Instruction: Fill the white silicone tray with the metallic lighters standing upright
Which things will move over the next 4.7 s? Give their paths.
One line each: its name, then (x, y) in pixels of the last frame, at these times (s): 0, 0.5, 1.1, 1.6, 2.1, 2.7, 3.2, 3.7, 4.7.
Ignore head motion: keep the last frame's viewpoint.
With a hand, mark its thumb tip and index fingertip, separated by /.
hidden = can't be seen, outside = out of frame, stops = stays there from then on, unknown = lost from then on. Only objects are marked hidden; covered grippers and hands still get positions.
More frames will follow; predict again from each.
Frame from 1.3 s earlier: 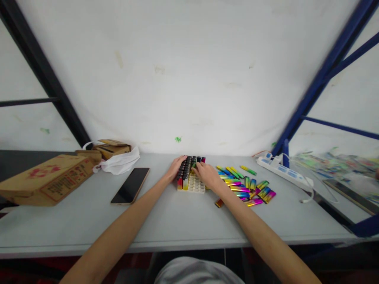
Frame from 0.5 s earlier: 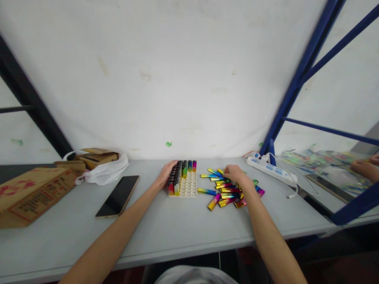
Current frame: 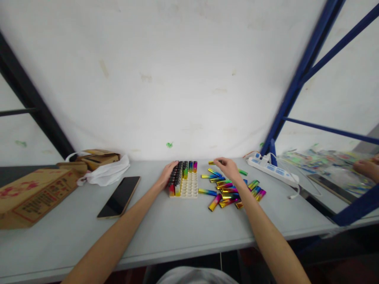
green-gold metallic lighter: (214, 163) (201, 169) (200, 173) (194, 177) (186, 175) stops
green-gold metallic lighter: (229, 174) (229, 174) (229, 174) (229, 174) (229, 174) (231, 171) (219, 162) (206, 169) (201, 173)
right hand: (214, 161)/(215, 163) (197, 166)/(198, 172) (196, 172)/(200, 179) (191, 172)/(193, 177) (186, 176)/(189, 177) (228, 171)/(229, 169) (219, 161)/(218, 159) (207, 161)/(205, 166) (200, 165)/(200, 177)

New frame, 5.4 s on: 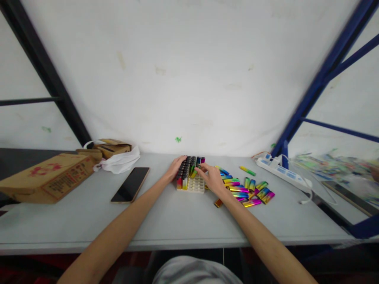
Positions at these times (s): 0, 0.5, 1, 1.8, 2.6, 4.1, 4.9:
green-gold metallic lighter: (247, 182) (247, 182) (239, 171) (226, 153) (211, 168) (192, 175) (192, 176)
right hand: (196, 169)/(196, 169) (192, 174)/(196, 173) (235, 177)/(233, 177) (230, 152)/(228, 152) (204, 165)/(209, 175) (195, 175)/(197, 177) (255, 176)/(254, 178)

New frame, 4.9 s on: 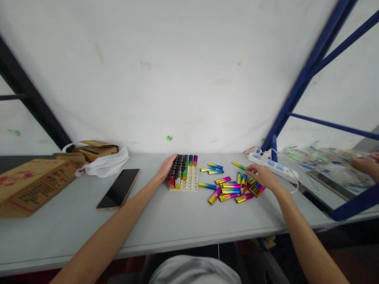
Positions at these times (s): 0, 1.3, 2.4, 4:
green-gold metallic lighter: (250, 174) (206, 163) (190, 172) (184, 177)
right hand: (246, 172)/(246, 173) (201, 159)/(206, 170) (190, 170)/(195, 176) (242, 164)/(242, 163)

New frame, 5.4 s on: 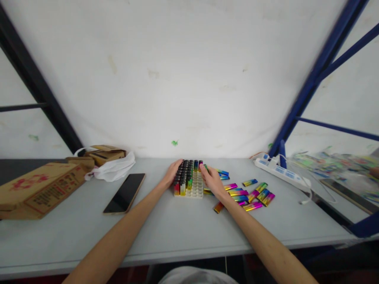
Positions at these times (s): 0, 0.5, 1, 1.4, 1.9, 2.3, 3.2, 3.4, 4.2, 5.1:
green-gold metallic lighter: (207, 169) (208, 172) (209, 172) (208, 176) (197, 181) (189, 187) stops
green-gold metallic lighter: (261, 188) (261, 188) (261, 188) (261, 188) (261, 188) (261, 188) (263, 186) (260, 184) (204, 168) (206, 175)
right hand: (200, 165)/(204, 175) (202, 169)/(206, 179) (202, 170)/(209, 179) (201, 173)/(208, 181) (195, 178)/(202, 185) (187, 188)/(194, 190) (260, 188)/(256, 186) (257, 186)/(255, 184) (201, 167)/(200, 167) (205, 167)/(207, 180)

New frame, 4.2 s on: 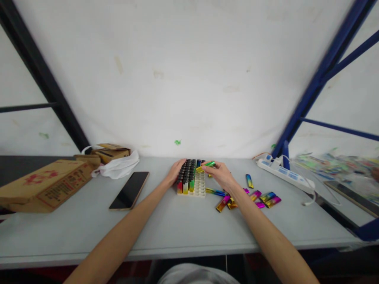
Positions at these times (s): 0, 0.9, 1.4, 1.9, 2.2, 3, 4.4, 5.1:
green-gold metallic lighter: (207, 166) (208, 174) (208, 173) (207, 173) (197, 182) (191, 188) stops
right hand: (203, 166)/(202, 165) (207, 166)/(209, 179) (207, 164)/(208, 178) (206, 164)/(202, 174) (197, 177)/(202, 181) (204, 174)/(205, 176) unknown

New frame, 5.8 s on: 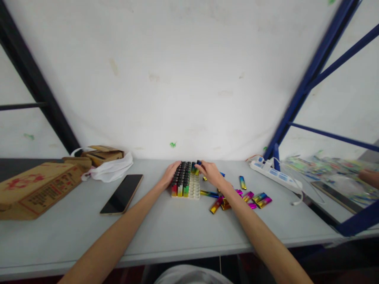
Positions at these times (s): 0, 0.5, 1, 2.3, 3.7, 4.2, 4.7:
blue-gold metallic lighter: hidden hidden (210, 177) (209, 169) (195, 173) stops
right hand: (195, 167)/(199, 171) (192, 171)/(196, 171) (209, 177)/(206, 175) (204, 166)/(207, 176) (194, 172)/(195, 173) (194, 173)/(196, 172) (208, 192)/(209, 188)

